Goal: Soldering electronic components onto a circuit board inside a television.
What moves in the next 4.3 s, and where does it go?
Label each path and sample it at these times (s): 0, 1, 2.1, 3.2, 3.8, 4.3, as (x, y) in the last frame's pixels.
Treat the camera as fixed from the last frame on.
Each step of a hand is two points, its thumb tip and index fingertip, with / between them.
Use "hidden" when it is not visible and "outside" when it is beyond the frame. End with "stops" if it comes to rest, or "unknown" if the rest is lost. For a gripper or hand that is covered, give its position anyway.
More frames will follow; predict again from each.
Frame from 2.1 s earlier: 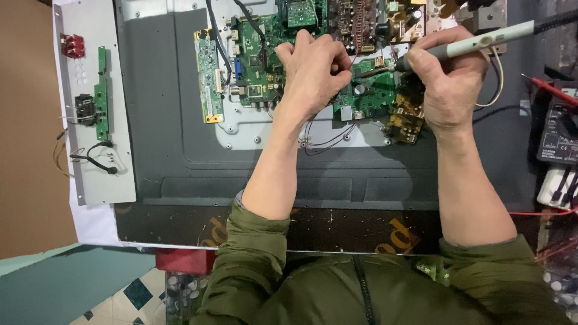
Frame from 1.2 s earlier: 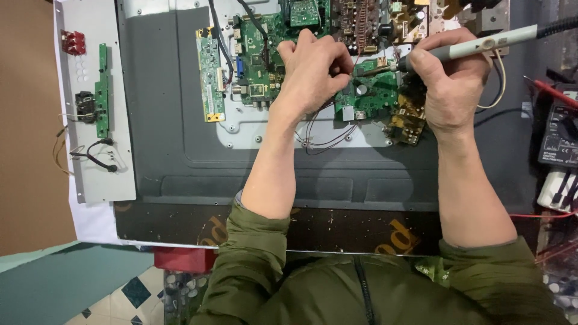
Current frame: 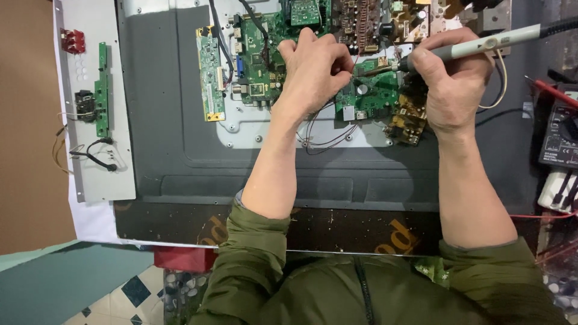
grey soldering iron: (464, 49) (460, 49) (439, 56) stops
left hand: (342, 72)/(347, 77) (341, 63)/(345, 71) (334, 95)/(332, 95) (335, 90)/(332, 95) (332, 96)/(332, 100) (334, 97)/(331, 102)
right hand: (418, 49)/(423, 49) (413, 50)/(419, 49) (392, 61)/(398, 62) stops

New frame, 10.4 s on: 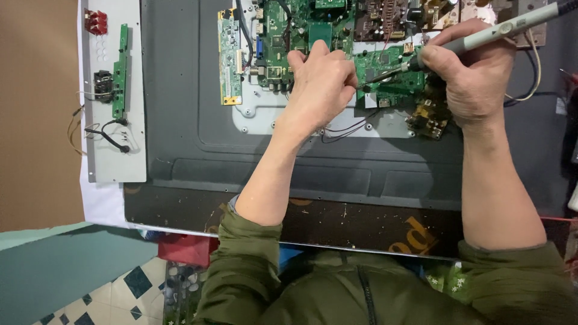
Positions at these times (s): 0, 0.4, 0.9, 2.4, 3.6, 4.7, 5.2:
left hand: (341, 86)/(345, 97) (344, 87)/(346, 96) (343, 87)/(344, 97) (347, 85)/(345, 95) (342, 84)/(344, 95) (353, 84)/(358, 86) (351, 83)/(359, 89)

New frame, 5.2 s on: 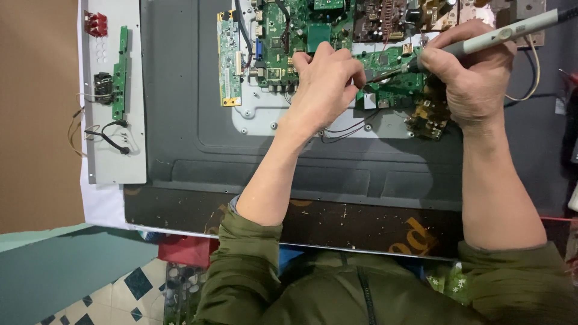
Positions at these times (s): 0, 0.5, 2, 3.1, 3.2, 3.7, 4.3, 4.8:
left hand: (350, 84)/(358, 90) (348, 82)/(354, 88) (349, 76)/(345, 88) stops
right hand: (424, 47)/(430, 47) (430, 43)/(434, 44) (421, 47)/(426, 47) (421, 49)/(425, 47) (416, 51)/(421, 48) stops

